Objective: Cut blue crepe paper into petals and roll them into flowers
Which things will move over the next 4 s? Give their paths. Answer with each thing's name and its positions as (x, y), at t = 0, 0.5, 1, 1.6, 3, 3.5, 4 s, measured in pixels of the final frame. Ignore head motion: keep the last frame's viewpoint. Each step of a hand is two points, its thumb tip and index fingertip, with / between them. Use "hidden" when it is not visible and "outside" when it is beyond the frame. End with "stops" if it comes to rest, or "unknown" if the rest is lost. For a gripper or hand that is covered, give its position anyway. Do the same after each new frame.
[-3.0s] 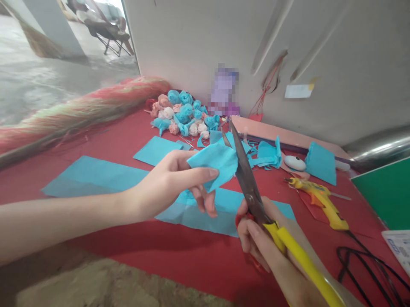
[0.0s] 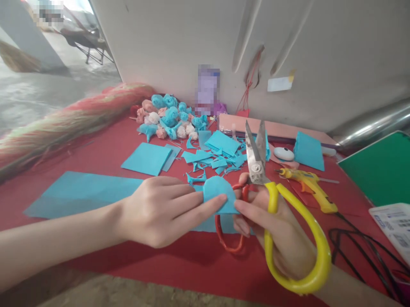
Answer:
scissors with red and yellow handles: (258, 176) (260, 176) (252, 178) (241, 180) hidden hidden (234, 197)
petal-shaped stack of blue crepe paper: (219, 194) (223, 199) (218, 209) (189, 145) (177, 133) (177, 135) (180, 138)
left hand: (196, 211)/(223, 199) (213, 180)/(213, 211) (219, 218)/(210, 263) (187, 148)/(171, 173) (173, 136)/(164, 155) (174, 137)/(163, 156) (180, 142)/(169, 165)
right hand: (235, 196)/(237, 186) (238, 207)/(263, 216) (230, 215)/(234, 196) (245, 214)/(212, 213) unknown

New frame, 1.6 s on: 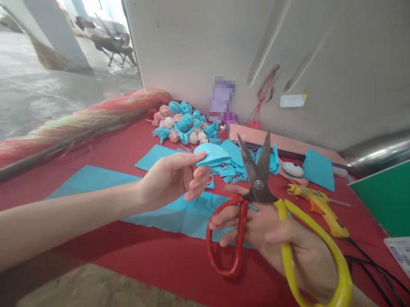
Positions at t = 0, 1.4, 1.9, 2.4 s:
scissors with red and yellow handles: (261, 193) hidden hidden (254, 208)
petal-shaped stack of blue crepe paper: (212, 154) (200, 141) (200, 143) (203, 146)
left hand: (208, 156)/(195, 178) (195, 143)/(188, 161) (196, 145)/(188, 162) (201, 149)/(191, 171)

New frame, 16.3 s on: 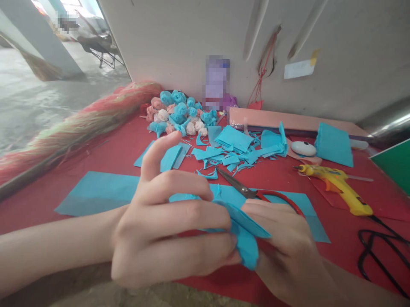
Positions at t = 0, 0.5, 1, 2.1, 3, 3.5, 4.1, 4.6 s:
petal-shaped stack of blue crepe paper: (243, 232) (241, 233) (236, 237) (236, 241) (234, 242) (231, 232) (234, 218) (230, 210)
right hand: (243, 236)/(243, 253) (245, 235)/(246, 256) (245, 236)/(240, 257) (240, 237)/(268, 266) (251, 232)/(253, 256) (230, 252)/(244, 285) (249, 197)/(262, 270) (239, 210)/(260, 239)

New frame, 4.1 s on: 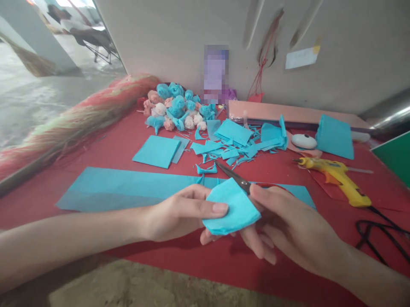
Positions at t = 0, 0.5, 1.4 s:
left hand: (236, 212)/(209, 239) (233, 205)/(215, 228) (233, 222)/(218, 249)
right hand: (246, 187)/(259, 259) (237, 201)/(258, 229) (232, 210)/(230, 207)

